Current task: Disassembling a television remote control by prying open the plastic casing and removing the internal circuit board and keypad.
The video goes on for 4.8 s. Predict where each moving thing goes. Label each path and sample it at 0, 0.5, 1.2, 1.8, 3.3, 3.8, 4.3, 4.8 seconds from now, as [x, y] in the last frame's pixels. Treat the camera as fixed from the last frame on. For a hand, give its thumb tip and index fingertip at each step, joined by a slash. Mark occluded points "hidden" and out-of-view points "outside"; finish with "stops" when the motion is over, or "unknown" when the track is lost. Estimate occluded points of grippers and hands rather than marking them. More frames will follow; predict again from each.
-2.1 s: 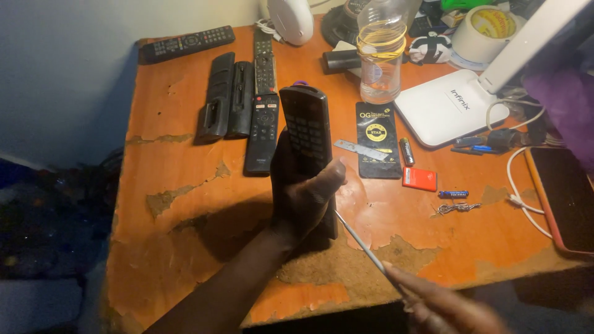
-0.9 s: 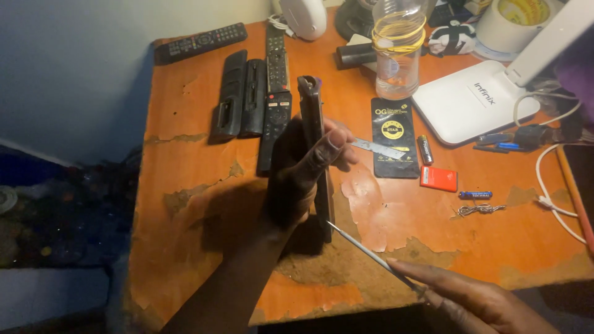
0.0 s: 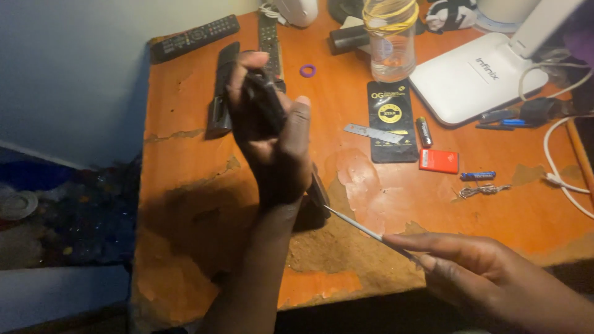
black remote control (front casing with keypad): [280, 125] [273, 117] [275, 112] [280, 145] [279, 169] [272, 163] [262, 191] [259, 181]
screwdriver with clear handle: [392, 245] [383, 242] [369, 231] [386, 240] [386, 254] [368, 243] [364, 242] [379, 239]
left hand: [302, 103]/[269, 63] [290, 103]/[252, 62] [288, 103]/[255, 61] [326, 157]/[312, 166] [334, 181]/[309, 174] [329, 184]/[304, 171] [334, 190]/[316, 185] [332, 196]/[293, 174]
right hand: [425, 267]/[385, 246] [412, 278]/[381, 245] [426, 305]/[379, 239] [415, 268]/[379, 244] [404, 278]/[372, 247] [401, 294]/[372, 249] [387, 288]/[369, 242] [407, 269]/[370, 241]

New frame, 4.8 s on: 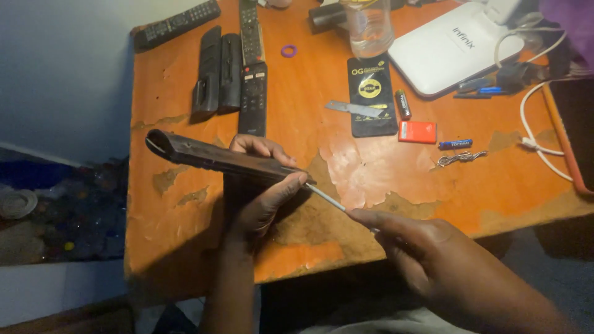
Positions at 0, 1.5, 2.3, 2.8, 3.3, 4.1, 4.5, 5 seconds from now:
black remote control (front casing with keypad): [230, 161] [238, 155] [249, 134] [252, 133] [241, 130] [243, 132] [246, 132] [253, 122]
screwdriver with clear handle: [355, 215] [365, 210] [370, 204] [373, 202] [376, 213] [360, 219] [363, 216] [342, 203]
left hand: [304, 173]/[265, 154] [311, 179]/[276, 157] [307, 182]/[285, 151] [308, 188]/[290, 157] [301, 173]/[283, 152] [309, 175]/[289, 159] [305, 176]/[302, 166] [311, 173]/[312, 162]
right hand: [381, 242]/[346, 218] [384, 220]/[348, 210] [398, 211]/[356, 205] [398, 207]/[358, 203] [403, 235]/[364, 212] [385, 239]/[349, 217] [389, 232]/[350, 213] [394, 273]/[349, 212]

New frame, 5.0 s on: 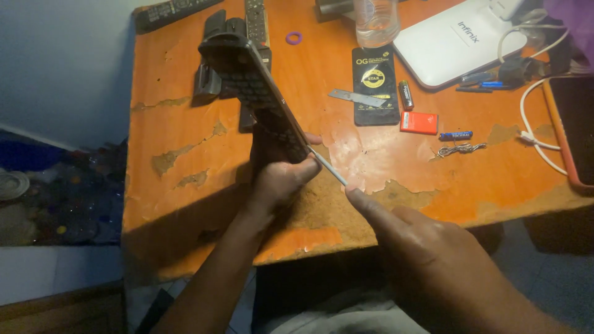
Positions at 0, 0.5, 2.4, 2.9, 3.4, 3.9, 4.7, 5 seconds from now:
black remote control (front casing with keypad): [262, 100] [259, 99] [264, 97] [364, 152] [285, 92] [295, 114] [253, 118] [262, 139]
black remote back casing: hidden hidden hidden hidden [311, 91] [311, 192] [295, 190] [295, 190]
green circuit board: hidden hidden hidden hidden hidden [318, 127] [304, 128] [304, 128]
screwdriver with clear handle: [347, 186] [361, 190] [363, 183] [316, 150] [460, 180] [378, 159] [373, 153] [374, 142]
left hand: [318, 155]/[318, 144] [312, 159]/[318, 142] [303, 172]/[306, 156] [313, 134]/[323, 135] [333, 161]/[311, 124] [314, 160]/[310, 135] [269, 157]/[261, 138] [266, 165]/[246, 127]
right hand: [396, 255]/[355, 194] [389, 217]/[351, 187] [393, 209]/[352, 173] [388, 218]/[342, 160] [507, 218]/[461, 177] [395, 201]/[381, 158] [392, 188]/[377, 159] [390, 172]/[376, 147]

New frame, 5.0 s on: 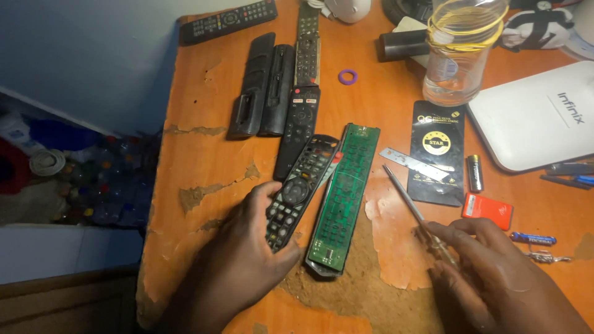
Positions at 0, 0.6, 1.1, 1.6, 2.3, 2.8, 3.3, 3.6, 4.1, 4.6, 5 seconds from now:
black remote control (front casing with keypad): [293, 195] [275, 215] stops
black remote back casing: [323, 271] hidden hidden hidden hidden hidden hidden hidden hidden [366, 149] [382, 136]
green circuit board: [343, 198] [349, 180] [381, 153] [386, 160] [391, 158] [389, 155] [388, 156] [388, 158] [390, 160] [383, 155] [384, 155]
screwdriver with clear handle: [422, 223] [397, 191] [482, 238] stops
left hand: [296, 243]/[279, 188] [359, 251]/[334, 187] [402, 207]/[363, 149] [401, 201]/[383, 170] [406, 206]/[394, 173] [399, 206]/[391, 173] [401, 203]/[397, 167] [400, 205]/[395, 169] [397, 206]/[385, 175] [394, 190]/[389, 140] [380, 188]/[393, 129]
right hand: [437, 267]/[424, 229] [393, 208]/[382, 183] [385, 155]/[366, 156] [384, 161]/[369, 160] [397, 173]/[394, 189] [400, 177]/[388, 186] [401, 179]/[388, 185] [400, 179]/[388, 183] [398, 177]/[394, 186] [383, 164]/[382, 142] [405, 145]/[417, 77]

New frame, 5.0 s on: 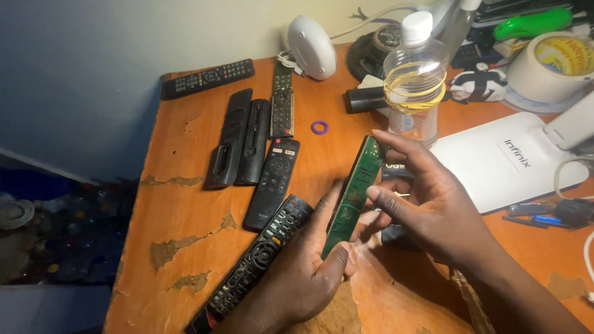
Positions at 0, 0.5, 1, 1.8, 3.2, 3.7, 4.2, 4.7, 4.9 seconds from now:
black remote back casing: [347, 186] [330, 186] [337, 201] [321, 206] [318, 227] [317, 221] stops
green circuit board: [353, 202] [361, 199] [374, 200] [374, 247] [393, 236] [362, 230] [350, 242] [351, 245] [351, 247]
left hand: [349, 236]/[358, 177] [323, 212]/[341, 194] [344, 223]/[351, 214] [342, 225]/[350, 210] [340, 238]/[328, 199] [368, 278]/[336, 194] [336, 251]/[384, 235] [343, 235]/[384, 240] [344, 226]/[378, 251]
right hand: [371, 192]/[376, 130] [381, 182]/[391, 151] [390, 168]/[392, 157] [387, 178]/[375, 165] [407, 175]/[384, 147] [389, 184]/[368, 157] [389, 187]/[375, 160] [387, 185]/[373, 164] [384, 188]/[371, 166]

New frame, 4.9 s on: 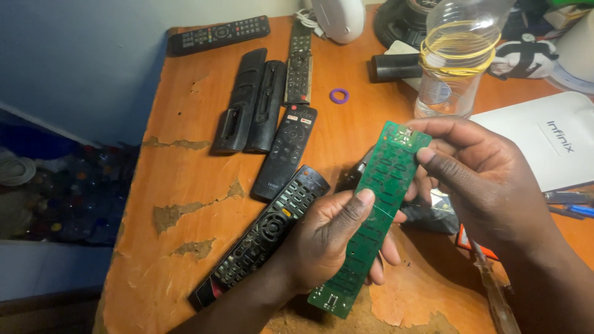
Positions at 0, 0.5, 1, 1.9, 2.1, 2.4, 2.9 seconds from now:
green circuit board: [373, 217] [373, 216] [373, 227] [294, 158] [318, 170] [327, 173] [327, 189]
purple cloth: hidden hidden hidden outside outside outside [389, 119]
left hand: [370, 193]/[399, 223] [383, 241]/[389, 248] [381, 263]/[398, 232] [268, 132]/[324, 150] [294, 138]/[347, 162] [308, 143]/[356, 160] [326, 132]/[368, 134]
right hand: [417, 155]/[402, 132] [405, 168]/[400, 128] [400, 153]/[405, 175] outside outside [576, 89]/outside [432, 135]/[429, 99]

